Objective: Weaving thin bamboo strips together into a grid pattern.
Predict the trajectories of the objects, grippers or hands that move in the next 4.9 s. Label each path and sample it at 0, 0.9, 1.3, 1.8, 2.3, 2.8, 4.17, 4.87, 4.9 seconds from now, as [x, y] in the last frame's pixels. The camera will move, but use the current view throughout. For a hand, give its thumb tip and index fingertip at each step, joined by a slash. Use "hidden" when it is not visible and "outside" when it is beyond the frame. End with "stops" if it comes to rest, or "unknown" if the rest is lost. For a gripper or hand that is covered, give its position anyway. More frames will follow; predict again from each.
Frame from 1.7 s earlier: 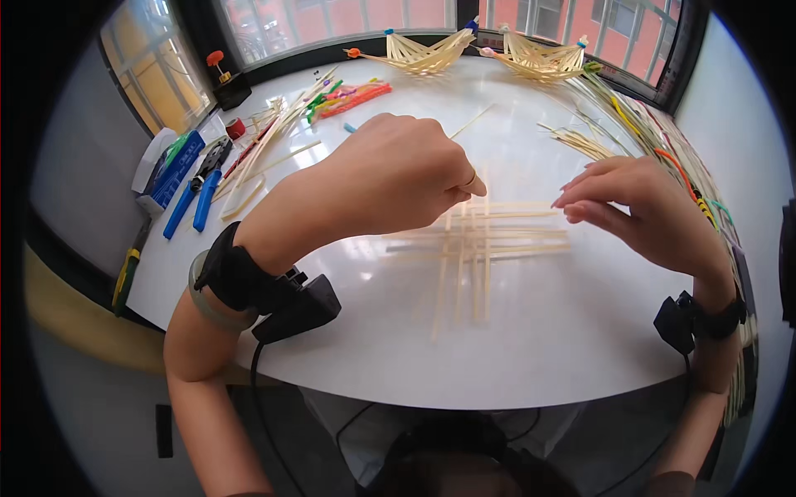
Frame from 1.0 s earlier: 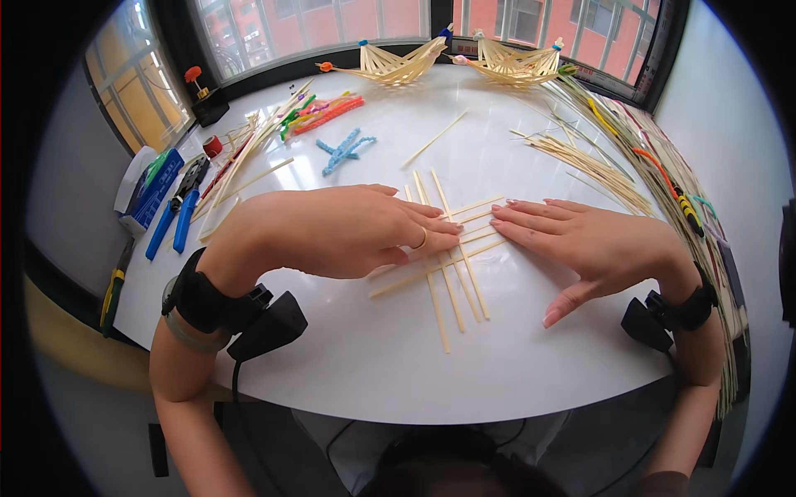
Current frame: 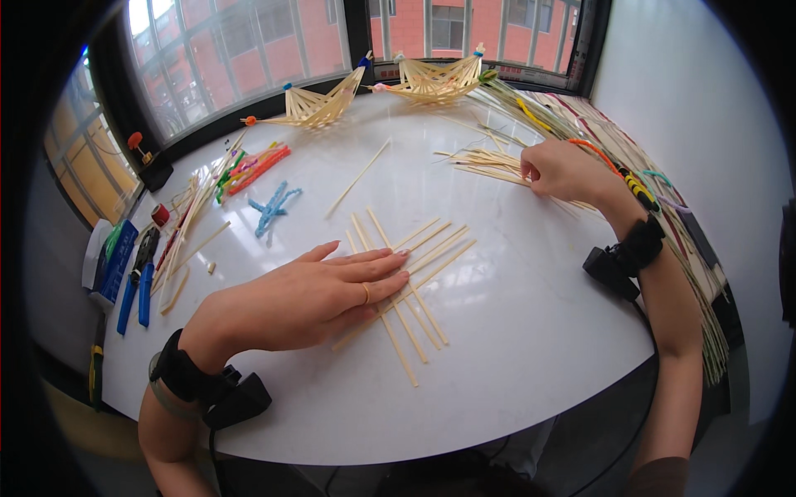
flat bamboo strip: hidden hidden hidden hidden [543, 160] [524, 151] [440, 322] [422, 368] [421, 369]
right hand: [538, 185]/[532, 176] [535, 160]/[537, 156] [551, 176]/[549, 168] [547, 173]/[548, 167] [542, 157]/[546, 162] [525, 153]/[527, 159] [411, 241]/[413, 256] [414, 253]/[418, 283] [414, 254]/[418, 283]

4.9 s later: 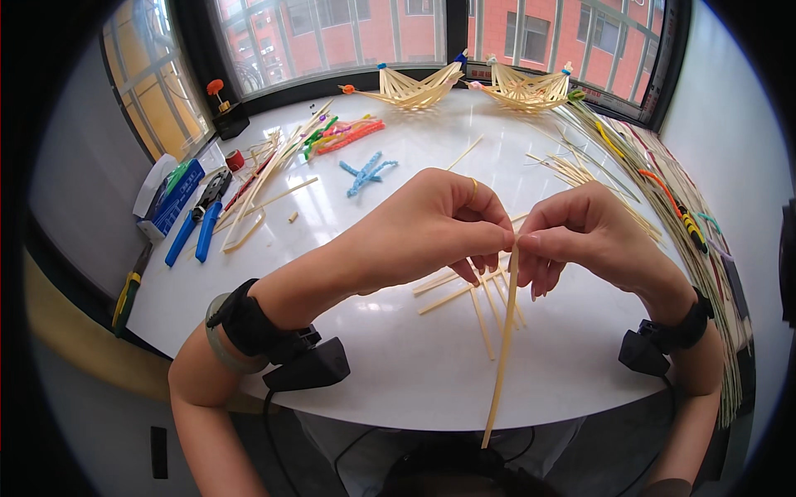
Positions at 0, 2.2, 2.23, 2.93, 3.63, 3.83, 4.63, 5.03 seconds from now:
flat bamboo strip: [506, 340] [520, 335] [521, 335] [532, 323] [540, 279] [540, 277] [542, 289] [522, 254]
left hand: [517, 237]/[507, 245] [520, 240]/[512, 243] [519, 239]/[512, 242] [516, 229]/[509, 231] [485, 173]/[484, 189] [483, 173]/[483, 190] [484, 185]/[482, 199] [469, 160]/[472, 175]
right hand: [524, 234]/[517, 263] [530, 236]/[519, 261] [530, 239]/[519, 262] [527, 241]/[516, 255] [529, 237]/[509, 250] [528, 236]/[509, 248] [527, 241]/[510, 257] [524, 244]/[505, 246]

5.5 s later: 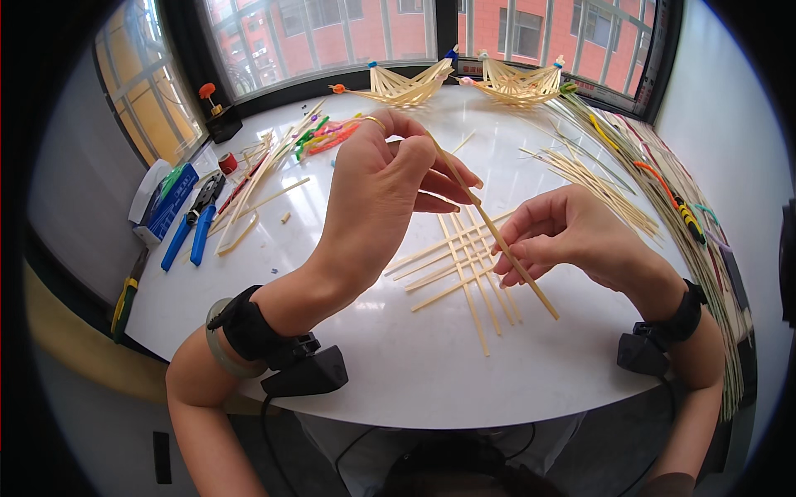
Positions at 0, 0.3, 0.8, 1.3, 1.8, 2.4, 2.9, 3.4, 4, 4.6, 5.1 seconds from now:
flat bamboo strip: [494, 229] [493, 208] [496, 211] [491, 174] [483, 210] [484, 205] [494, 219] [493, 215] [478, 223] [500, 238] [519, 224]
thin bamboo sliver: hidden hidden hidden [514, 198] [598, 151] [531, 221] [577, 175] [621, 164] hidden hidden hidden
left hand: [426, 127]/[435, 141] [470, 152]/[467, 155] [490, 189]/[488, 188] [489, 169]/[484, 165] [471, 160]/[471, 161] [476, 177]/[475, 180] [482, 178]/[480, 182] [481, 177]/[478, 182] [465, 181]/[461, 188] [490, 210]/[487, 212] [485, 200]/[491, 205]
right hand: [513, 253]/[500, 249] [510, 229]/[498, 237] [508, 225]/[499, 233] [520, 191]/[506, 203] [598, 143]/[591, 151] [532, 226]/[532, 231] [571, 157]/[568, 162] [617, 161]/[616, 165] [605, 177]/[609, 185] [519, 259]/[496, 241] [521, 213]/[515, 222]

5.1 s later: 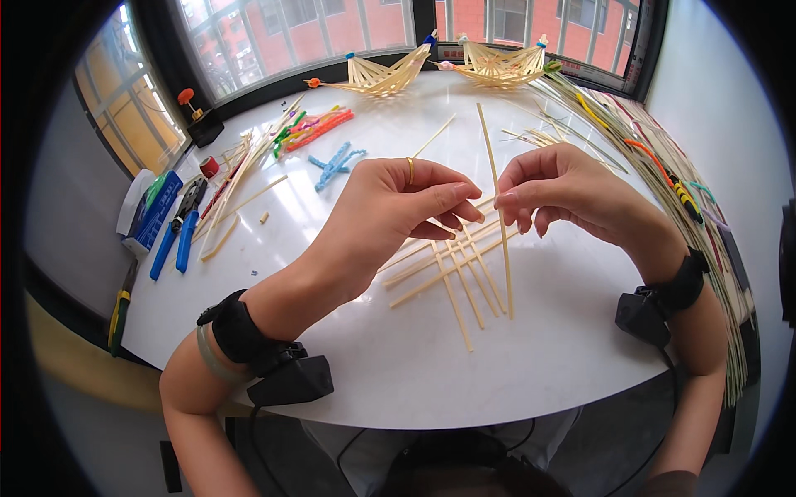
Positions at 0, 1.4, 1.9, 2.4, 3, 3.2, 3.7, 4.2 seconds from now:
flat bamboo strip: [501, 209] [525, 154] [530, 145] [515, 158] [499, 178] [497, 182] [491, 173] [490, 174]
left hand: [462, 185]/[470, 191] [431, 278]/[484, 251] [421, 286]/[482, 258] [424, 286]/[477, 252] [427, 283]/[480, 251] [427, 283]/[480, 251] [427, 276]/[477, 254] [429, 273]/[479, 257]
right hand: [503, 197]/[498, 207] [529, 138]/[520, 142] [533, 132]/[524, 133] [513, 151]/[509, 157] [496, 165]/[490, 169] [493, 173]/[491, 177] [489, 195]/[494, 195] [486, 197]/[490, 196]

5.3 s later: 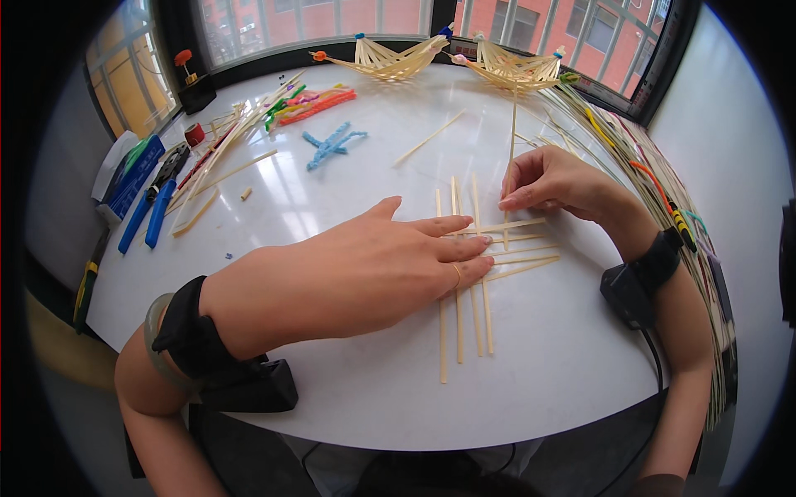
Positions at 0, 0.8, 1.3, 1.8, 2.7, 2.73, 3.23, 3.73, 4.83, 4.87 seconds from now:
flat bamboo strip: [510, 176] [521, 180] [537, 180] [525, 188] [523, 192] [522, 192] [522, 192] [520, 195] [532, 196] [533, 197]
right hand: [502, 206]/[506, 204] [518, 211]/[522, 209] [530, 207]/[535, 209] [517, 200]/[524, 209] [520, 205]/[517, 199] [520, 205]/[517, 199] [520, 199]/[515, 194] [518, 209]/[514, 200] [527, 225]/[528, 215] [527, 226]/[528, 216]

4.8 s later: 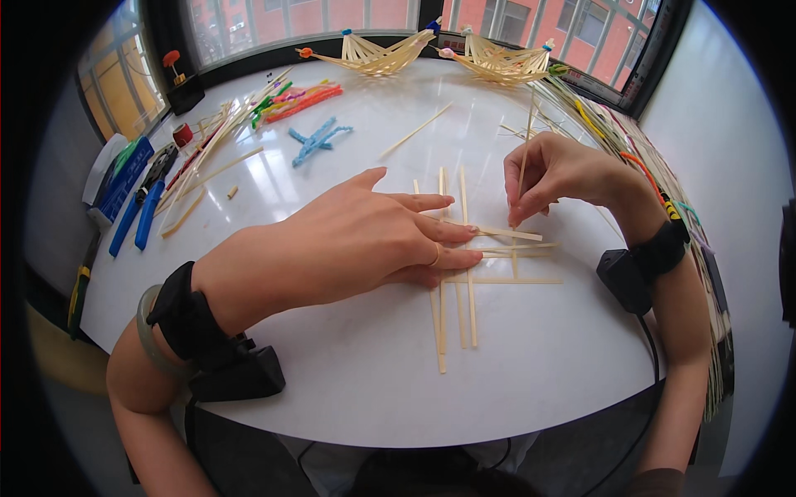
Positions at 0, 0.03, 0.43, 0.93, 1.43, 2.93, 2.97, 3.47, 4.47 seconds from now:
flat bamboo strip: [520, 186] [520, 187] [516, 191] [512, 189] [510, 194] [484, 237] [484, 237] [481, 246] [478, 247]
left hand: [427, 287]/[469, 263] [427, 289]/[470, 263] [426, 291]/[477, 268] [458, 271]/[471, 180] unknown
right hand: [516, 216]/[517, 205] [515, 216]/[516, 206] [511, 216]/[513, 207] [504, 214]/[506, 205] [502, 220]/[504, 213] [486, 195]/[488, 202] [486, 195]/[487, 203] [505, 165]/[504, 155] [496, 248]/[485, 193]

